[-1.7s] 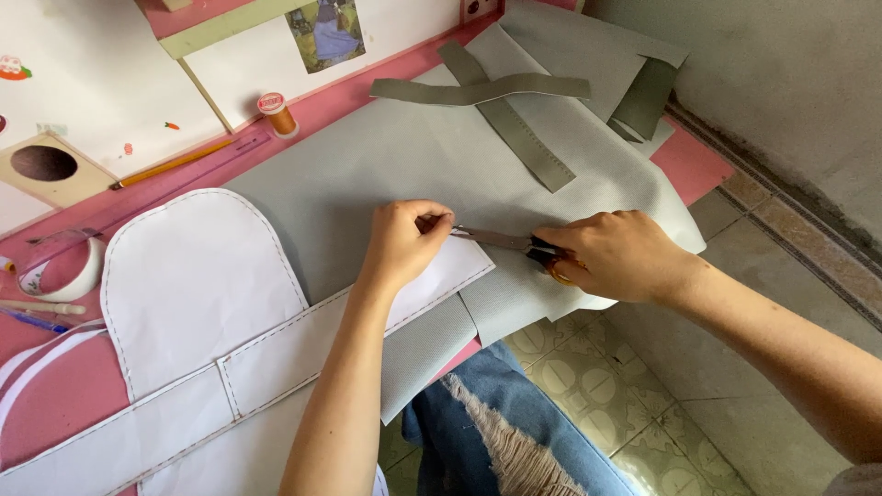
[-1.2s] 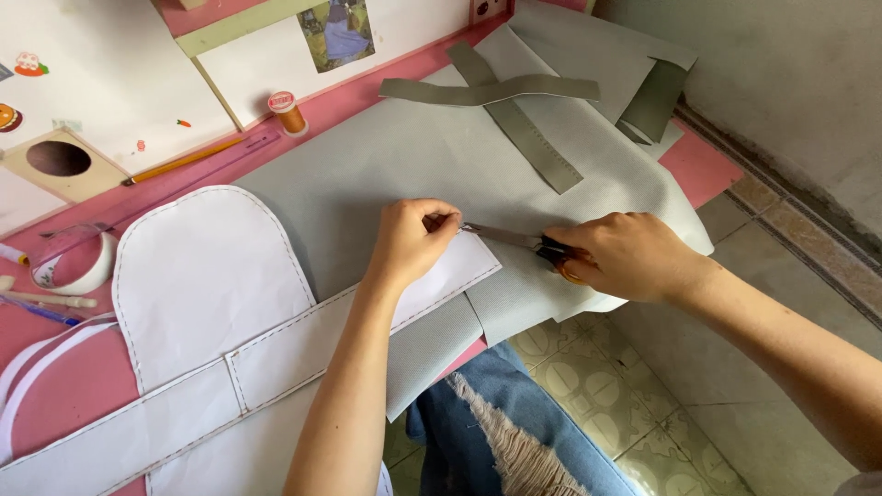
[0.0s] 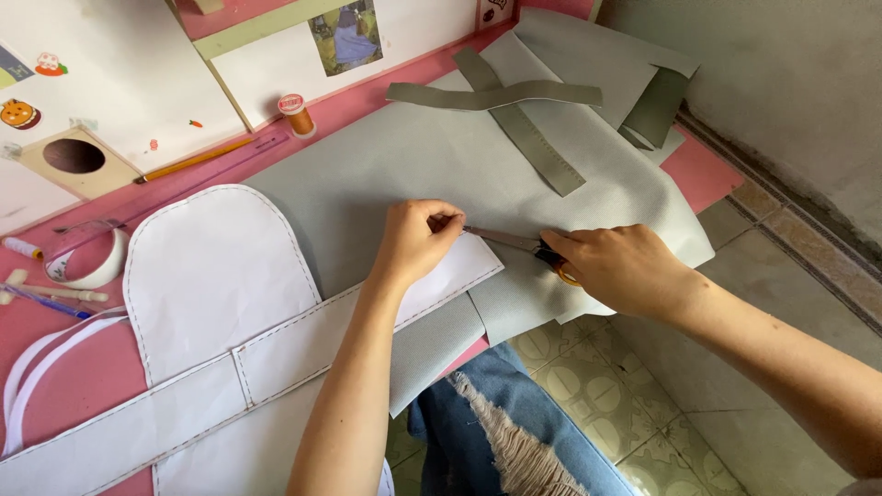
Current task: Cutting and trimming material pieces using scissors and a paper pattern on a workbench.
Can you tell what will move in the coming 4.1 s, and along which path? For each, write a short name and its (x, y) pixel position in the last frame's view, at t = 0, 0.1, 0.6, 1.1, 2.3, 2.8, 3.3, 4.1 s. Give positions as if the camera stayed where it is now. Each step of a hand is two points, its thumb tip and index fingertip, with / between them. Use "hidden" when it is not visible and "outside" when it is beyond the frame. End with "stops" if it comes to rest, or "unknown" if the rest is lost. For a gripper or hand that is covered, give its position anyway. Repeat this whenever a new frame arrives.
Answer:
scissors with orange and black handles: (540, 249) (540, 250) (543, 249) (572, 218) (499, 192) stops
cross-shaped white stitched pattern piece: (241, 378) (241, 378) (241, 378) (241, 378) (241, 378) (241, 378) (241, 378) (243, 396)
left hand: (461, 220)/(462, 218) (460, 220)/(463, 216) (461, 219)/(463, 215) (465, 221)/(468, 216) (549, 445)/(526, 348) (325, 236)/(333, 214) (270, 406)/(268, 347) outside/(141, 486)
right hand: (572, 266)/(552, 241) (566, 267)/(550, 241) (570, 269)/(555, 233) (593, 239)/(579, 222) (510, 294)/(498, 265) unknown

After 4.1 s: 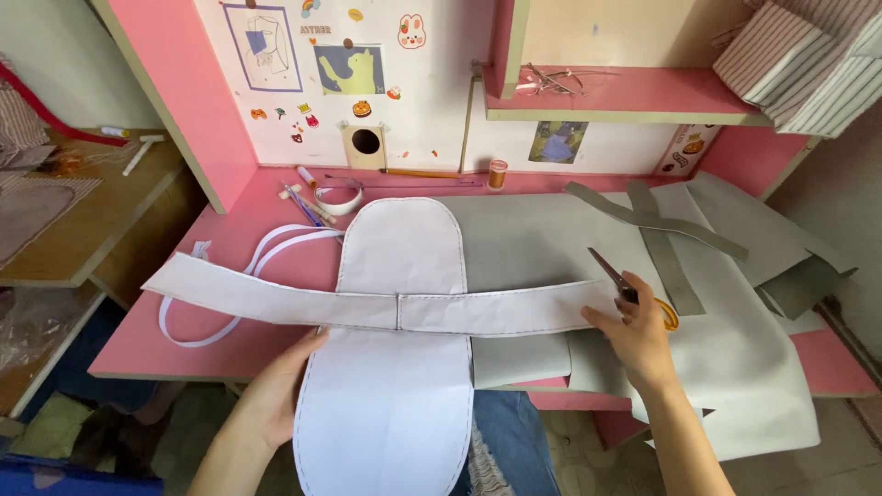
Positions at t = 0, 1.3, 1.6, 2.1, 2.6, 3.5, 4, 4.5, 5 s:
cross-shaped white stitched pattern piece: (398, 313) (502, 239) stops
white zipper: (255, 262) (245, 282) (285, 236) (468, 242) (480, 126) (440, 191) (440, 193) (452, 211) (476, 219)
olive fabric strip with white backing: (659, 223) (659, 223) (659, 223) (657, 224) (608, 99) (483, 106) (483, 146) (493, 136) (534, 121)
left hand: (327, 332)/(340, 317) (216, 254)/(208, 261) (275, 157)/(262, 156) (528, 134)/(525, 120) outside (458, 46)/(460, 37) (454, 50)/(461, 51) (478, 62)/(462, 51) (513, 80)/(513, 75)
right hand: (583, 314)/(610, 278) (733, 284)/(780, 277) (673, 246)/(679, 224) (657, 236)/(654, 215) (594, 111)/(583, 123) (488, 136)/(492, 132) (487, 153)/(479, 150) (471, 141)/(468, 134) (503, 109)/(505, 118)

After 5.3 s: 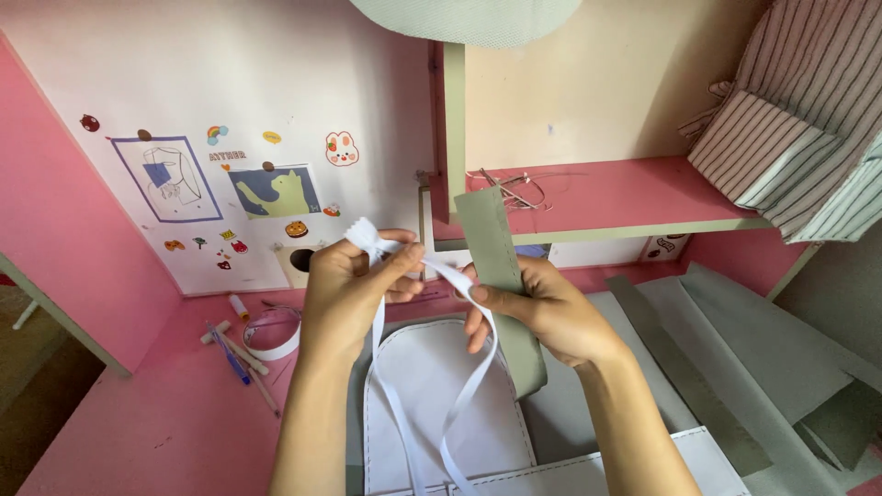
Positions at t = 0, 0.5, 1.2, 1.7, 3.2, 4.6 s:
white zipper: (462, 331) (450, 346) (437, 357) (457, 372) (526, 330) (599, 301)
olive fabric strip with white backing: (502, 289) (490, 282) (474, 316) (494, 360) (582, 298) (641, 289)
left hand: (418, 246)/(412, 236) (435, 270)/(425, 257) (441, 265)/(431, 270) (483, 298)/(474, 294) (542, 347)/(526, 336) (506, 337)/(501, 334)
right hand: (463, 295)/(461, 297) (479, 254)/(461, 264) (455, 272)/(426, 277) (468, 282)/(465, 277) (627, 200)/(630, 199) (823, 219)/(819, 215)

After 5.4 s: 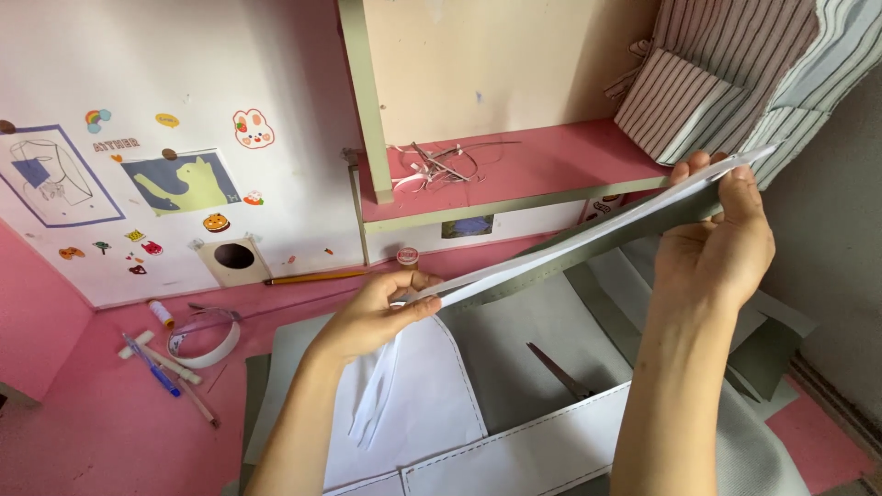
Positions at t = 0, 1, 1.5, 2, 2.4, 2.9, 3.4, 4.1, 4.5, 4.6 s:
white zipper: (531, 262) (511, 239) (496, 229) (504, 290) (464, 362) (427, 370) (464, 389) (485, 274) (496, 328) (485, 326)
olive fabric strip with white backing: (586, 249) (540, 238) (512, 221) (483, 244) (459, 305) (431, 322) (438, 302) (498, 239) (514, 280) (491, 290)
left hand: (439, 302)/(437, 296) (380, 273)/(388, 265) (312, 262)/(328, 248) (243, 246)/(262, 237) (156, 296)/(200, 290) (153, 310)/(175, 303) (153, 291)/(169, 280) (301, 297)/(309, 270) (411, 377)/(417, 272) (469, 322)/(449, 225)
right hand: (736, 175)/(732, 167) (701, 172)/(718, 168) (705, 169)/(725, 149) (793, 236)/(808, 206) (824, 321)/(831, 311) (776, 390)/(793, 357) (843, 332)/(816, 303) (723, 173)/(734, 149) (572, 182)/(593, 174) (518, 200)/(535, 189)

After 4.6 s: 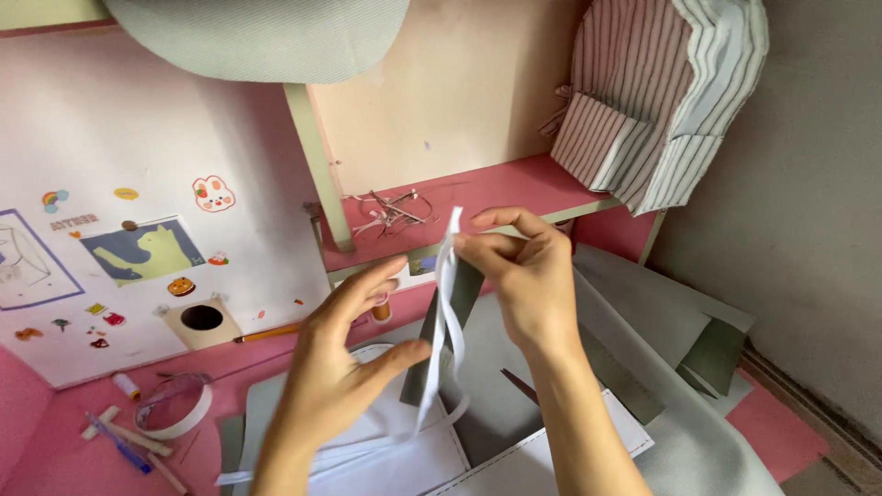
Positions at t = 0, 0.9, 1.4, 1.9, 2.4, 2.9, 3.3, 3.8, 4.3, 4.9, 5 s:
white zipper: (441, 358) (406, 382) (380, 395) (375, 379) (430, 361) (433, 347) (414, 364) (444, 371) (511, 377) (586, 394) (579, 391)
olive fabric strip with white backing: (444, 324) (418, 339) (388, 352) (395, 362) (446, 307) (449, 294) (444, 297) (460, 364) (520, 399) (612, 395) (607, 403)
left hand: (425, 357)/(399, 269) (381, 303)/(375, 295) (341, 278)/(332, 262) (348, 284)/(327, 253) (439, 328)/(421, 277) (424, 307)/(433, 308) (423, 332)/(419, 319) (447, 376)/(445, 364) (510, 406)/(501, 396) (576, 440)/(560, 412) (566, 469)/(551, 436)
right hand: (458, 239)/(472, 228) (408, 250)/(404, 255) (362, 310)/(366, 268) (357, 320)/(356, 302) (432, 248)/(438, 265) (470, 225)/(469, 231) (472, 231)/(475, 236) (498, 253)/(496, 252) (553, 244)/(553, 242) (662, 191)/(648, 201) (656, 194)/(643, 204)

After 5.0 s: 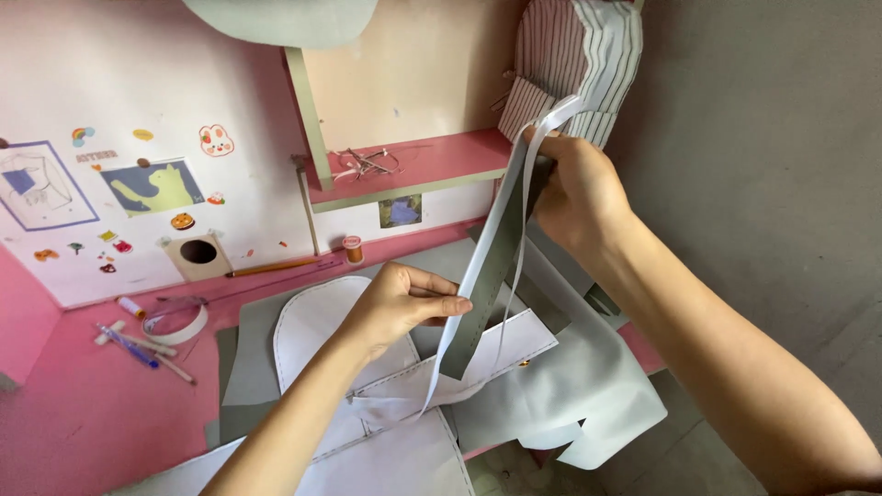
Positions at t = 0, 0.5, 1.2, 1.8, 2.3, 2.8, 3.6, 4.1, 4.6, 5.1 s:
white zipper: (480, 262) (453, 290) (343, 317) (326, 231) (300, 262) (316, 334) (318, 338) (368, 376) (369, 439) (327, 437)
olive fabric strip with white backing: (496, 269) (473, 282) (356, 328) (338, 239) (242, 245) (242, 303) (288, 333) (370, 363) (354, 375) (297, 381)
left hand: (468, 307)/(464, 296) (396, 390)/(401, 381) (322, 447)/(320, 443) (466, 299)/(464, 296) (16, 281)/(15, 287) outside (111, 359)/(114, 357) (250, 374)/(258, 378) (239, 404)/(240, 412) (165, 430)/(175, 432)
right hand: (527, 134)/(523, 142) (545, 143)/(549, 138) (368, 189)/(368, 199) (74, 125)/(86, 141) (457, 230)/(425, 236) (474, 311)/(455, 312) (429, 322)/(416, 314) (459, 330)/(452, 325) (465, 354)/(452, 331) (419, 343)/(410, 324)

